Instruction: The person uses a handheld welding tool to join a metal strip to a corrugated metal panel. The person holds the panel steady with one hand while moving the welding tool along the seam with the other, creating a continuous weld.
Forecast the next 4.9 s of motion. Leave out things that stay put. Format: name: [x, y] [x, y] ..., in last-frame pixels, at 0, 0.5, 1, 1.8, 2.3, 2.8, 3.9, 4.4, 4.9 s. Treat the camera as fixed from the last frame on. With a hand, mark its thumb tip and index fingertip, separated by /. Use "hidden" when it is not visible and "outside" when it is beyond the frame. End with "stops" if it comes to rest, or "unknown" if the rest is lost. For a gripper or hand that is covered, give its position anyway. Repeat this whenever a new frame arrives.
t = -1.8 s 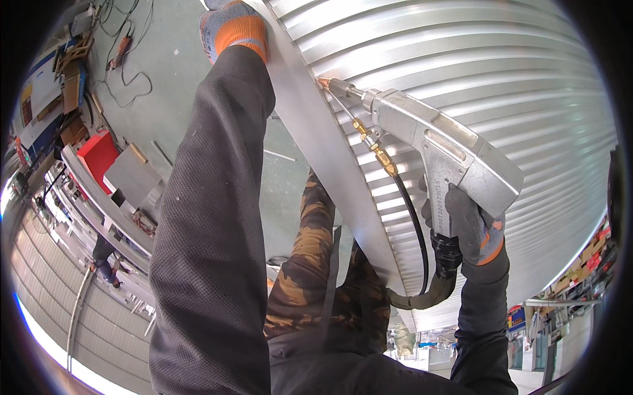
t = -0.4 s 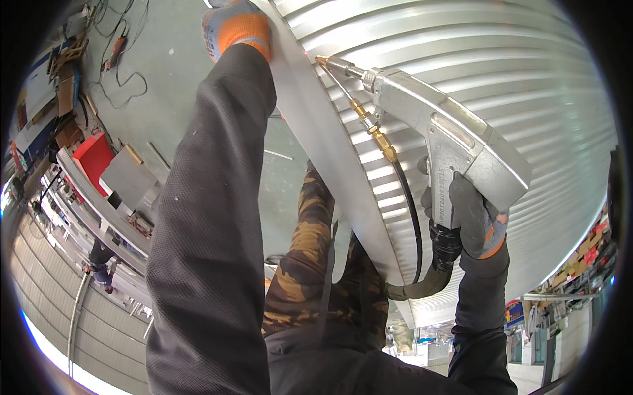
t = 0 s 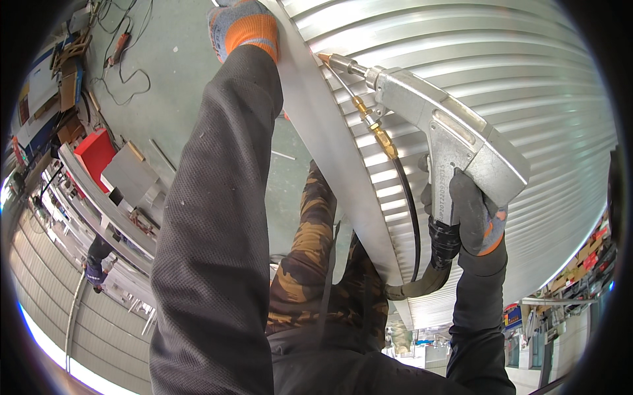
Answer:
silver handheld laser welding gun: [451, 130] [446, 130] [447, 131] [467, 136] [439, 103] [440, 105] [453, 124] [431, 72] [431, 69]
right hand: [444, 188]/[444, 159] [453, 179]/[438, 161] [449, 178]/[438, 164] [478, 176]/[454, 158] [459, 151]/[432, 138] [451, 145]/[430, 140] [468, 164]/[449, 144] [442, 112]/[422, 106] [443, 109]/[426, 101]

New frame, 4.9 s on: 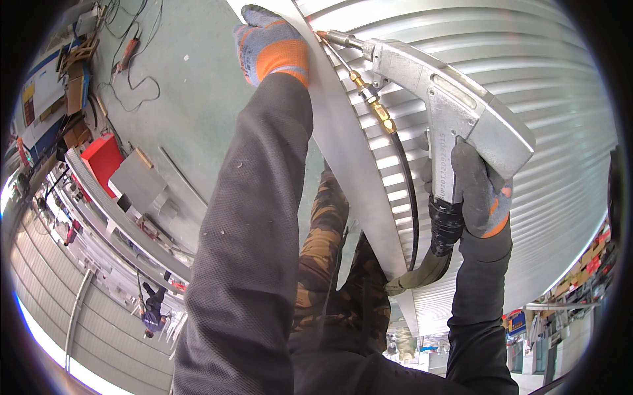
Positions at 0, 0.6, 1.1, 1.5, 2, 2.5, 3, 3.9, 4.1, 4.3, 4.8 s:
silver handheld laser welding gun: [451, 101] [450, 101] [452, 109] [465, 86] [438, 59] [441, 59] [440, 61] [443, 42] [425, 27] [420, 26] [420, 26]
left hand: [257, 18]/[257, 37] [266, 15]/[275, 33] [262, 13]/[272, 33] [248, 12]/[259, 37] [247, 12]/[259, 38] [253, 18]/[261, 38] [264, 17]/[262, 37] [257, 19]/[252, 37] [249, 14]/[254, 36] [248, 11]/[259, 35] [252, 19]/[261, 40]
right hand: [461, 142]/[443, 129] [459, 145]/[441, 136] [468, 153]/[444, 143] [477, 149]/[458, 116] [454, 102]/[440, 83] [445, 104]/[436, 87] [450, 102]/[437, 92] [458, 91]/[437, 81] [442, 70]/[428, 56] [437, 65]/[423, 53] [435, 66]/[420, 61]

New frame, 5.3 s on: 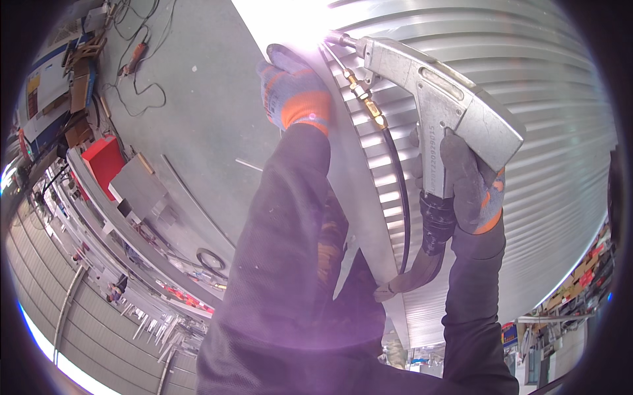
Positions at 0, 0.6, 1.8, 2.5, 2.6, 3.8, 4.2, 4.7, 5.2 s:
silver handheld laser welding gun: [439, 93] [444, 101] [498, 384] hidden hidden [454, 96] [445, 90] [445, 80] [443, 84]
left hand: [293, 69]/[279, 72] [278, 53]/[277, 70] [271, 307]/[267, 298] [152, 172]/[152, 151] [145, 154]/[146, 138] unknown
right hand: [444, 141]/[437, 121] [472, 149]/[446, 132] [462, 393]/[482, 373] unknown

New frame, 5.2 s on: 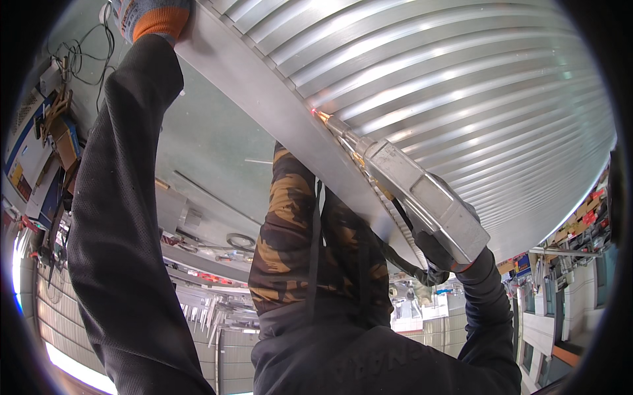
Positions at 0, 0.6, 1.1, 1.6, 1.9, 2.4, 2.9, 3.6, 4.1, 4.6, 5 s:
silver handheld laser welding gun: [421, 197] [421, 200] [422, 206] [434, 189] [428, 180] [427, 177] [427, 178] [428, 189] [425, 163] [424, 158] [423, 157]
right hand: [414, 232]/[415, 192] [406, 225]/[410, 178] [408, 231]/[413, 185] [416, 233]/[420, 182] [418, 226]/[417, 174] [414, 224]/[412, 175] [412, 220]/[403, 173] [415, 230]/[410, 181] [406, 218]/[402, 162] [407, 213]/[400, 164] [402, 212]/[397, 170]

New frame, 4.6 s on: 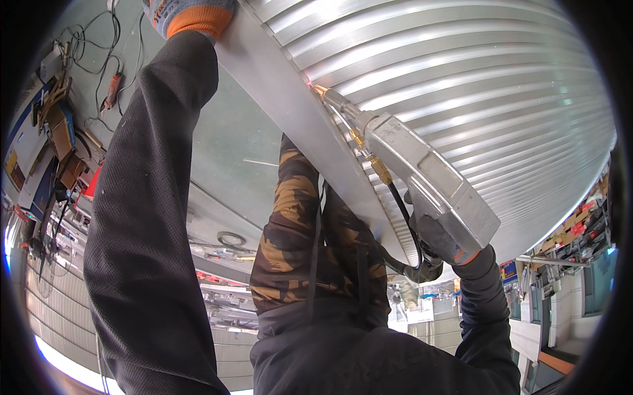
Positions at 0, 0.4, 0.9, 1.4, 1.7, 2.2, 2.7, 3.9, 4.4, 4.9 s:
silver handheld laser welding gun: [431, 176] [431, 175] [429, 177] [431, 187] [441, 172] [433, 155] [431, 155] [429, 157] [435, 166] [432, 131]
right hand: [414, 222]/[410, 180] [410, 221]/[408, 185] [419, 208]/[407, 181] [420, 227]/[412, 183] [420, 222]/[415, 187] [409, 211]/[408, 172] [406, 208]/[406, 171] [414, 215]/[409, 175] [421, 209]/[411, 176] [418, 186]/[410, 150]

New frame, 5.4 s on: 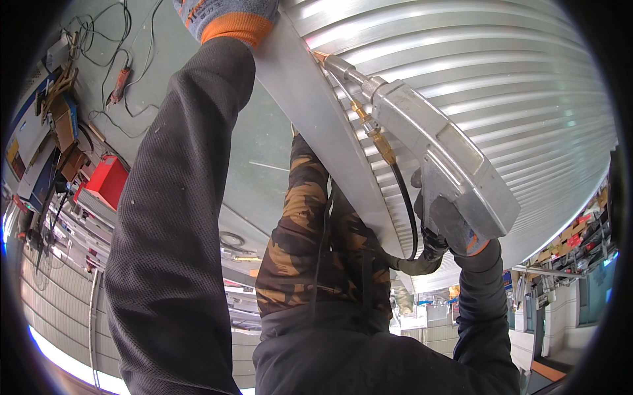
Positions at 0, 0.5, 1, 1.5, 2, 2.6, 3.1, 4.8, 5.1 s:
silver handheld laser welding gun: [448, 153] [446, 152] [446, 151] [446, 159] [460, 156] [445, 129] [443, 129] [435, 111] [435, 110]
right hand: [423, 201]/[422, 175] [416, 204]/[422, 175] [421, 208]/[422, 177] [419, 210]/[423, 180] [434, 208]/[433, 170] [415, 187]/[420, 146] [415, 186]/[419, 149] [405, 171]/[411, 136] [411, 169]/[409, 137]

